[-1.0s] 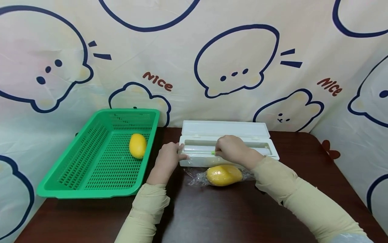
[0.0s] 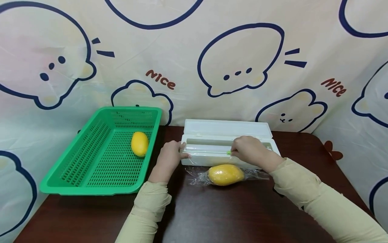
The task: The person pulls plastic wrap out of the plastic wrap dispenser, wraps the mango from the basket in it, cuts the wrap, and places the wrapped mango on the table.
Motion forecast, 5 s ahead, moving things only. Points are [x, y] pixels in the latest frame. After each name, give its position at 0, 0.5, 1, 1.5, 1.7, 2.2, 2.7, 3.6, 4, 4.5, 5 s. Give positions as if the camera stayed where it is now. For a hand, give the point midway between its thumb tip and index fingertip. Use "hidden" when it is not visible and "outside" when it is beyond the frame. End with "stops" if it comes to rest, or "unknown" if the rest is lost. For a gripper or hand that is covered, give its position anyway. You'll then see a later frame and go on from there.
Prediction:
green slide cutter: [229, 153] [233, 153] [241, 153] [247, 153] [250, 153] [252, 154] [253, 153] [258, 154] [262, 154] [264, 154] [270, 154]
right hand: [229, 154] [233, 155] [240, 155] [246, 156] [249, 157] [251, 157] [252, 157] [256, 157] [261, 157] [264, 157] [269, 157]

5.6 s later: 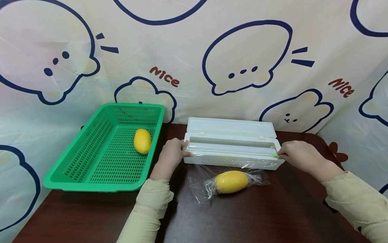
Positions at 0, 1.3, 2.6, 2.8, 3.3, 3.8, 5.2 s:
yellow mango: [231, 182] [231, 182] [235, 188] [235, 191] [241, 198] [243, 198] [241, 188]
clear plastic wrap sheet: [228, 176] [228, 176] [230, 178] [232, 181] [236, 192] [244, 198] [240, 191]
left hand: [187, 149] [186, 148] [190, 149] [194, 152] [208, 181] [223, 223] [210, 211]
right hand: [275, 157] [277, 158] [271, 164] [272, 169] [273, 190] [274, 200] [236, 189]

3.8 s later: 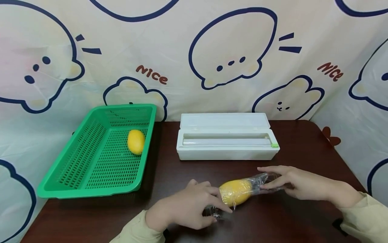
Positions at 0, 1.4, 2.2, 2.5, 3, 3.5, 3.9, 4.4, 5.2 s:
yellow mango: [235, 192] [233, 182] [223, 174] [222, 174] [220, 173] [219, 171] [218, 168] [220, 169] [218, 163]
clear plastic wrap sheet: [238, 191] [234, 184] [224, 176] [223, 176] [220, 174] [219, 171] [218, 168] [220, 169] [218, 163]
left hand: [219, 217] [206, 206] [220, 172] [219, 172] [218, 175] [213, 173] [212, 170] [212, 171] [211, 164]
right hand: [268, 190] [231, 183] [219, 175] [219, 173] [218, 172] [215, 171] [216, 166] [218, 166] [221, 162]

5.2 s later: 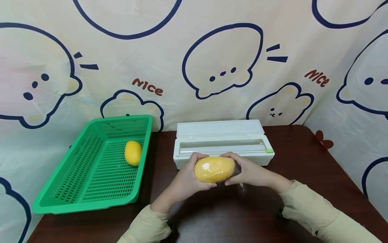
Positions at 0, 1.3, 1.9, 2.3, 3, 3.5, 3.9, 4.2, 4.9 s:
yellow mango: [215, 169] [221, 174] [220, 171] [221, 168] [218, 169] [214, 171] [212, 175] stops
clear plastic wrap sheet: [215, 169] [221, 174] [220, 171] [221, 168] [218, 169] [214, 171] [212, 175] stops
left hand: [207, 170] [215, 175] [214, 168] [212, 163] [200, 152] [198, 154] [197, 158] [194, 158] [192, 160]
right hand: [217, 168] [217, 162] [219, 161] [220, 157] [216, 158] [214, 161] [212, 166] [213, 167] [217, 171]

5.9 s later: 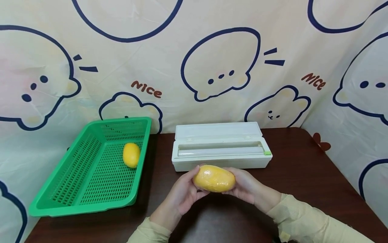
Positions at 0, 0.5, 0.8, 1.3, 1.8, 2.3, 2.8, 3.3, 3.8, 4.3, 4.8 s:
yellow mango: [214, 179] [213, 178] [211, 176] [212, 176] [214, 174] [214, 175] [216, 176] [218, 183] [258, 165] [303, 146] [303, 161]
clear plastic wrap sheet: [214, 179] [213, 178] [211, 176] [212, 176] [214, 174] [214, 175] [216, 176] [218, 183] [258, 165] [303, 146] [303, 161]
left hand: [200, 166] [199, 166] [194, 165] [196, 166] [207, 172] [208, 178] [202, 168] [205, 168] [202, 173] [184, 160] [182, 153]
right hand: [214, 171] [215, 162] [212, 166] [211, 174] [213, 174] [213, 176] [216, 173] [209, 183] [242, 158] [289, 140] [285, 152]

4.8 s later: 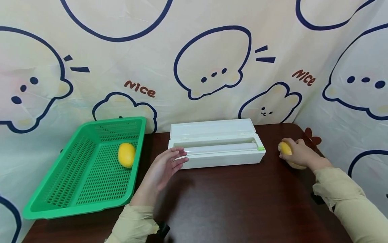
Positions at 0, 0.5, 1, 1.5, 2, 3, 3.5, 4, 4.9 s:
left hand: [177, 151] [174, 148] [176, 140] [175, 153] [175, 153] [171, 142] [169, 137] [166, 132] [163, 128]
right hand: [278, 148] [277, 148] [272, 136] [249, 149] [250, 151] [251, 138] [253, 133] [255, 128] [261, 123]

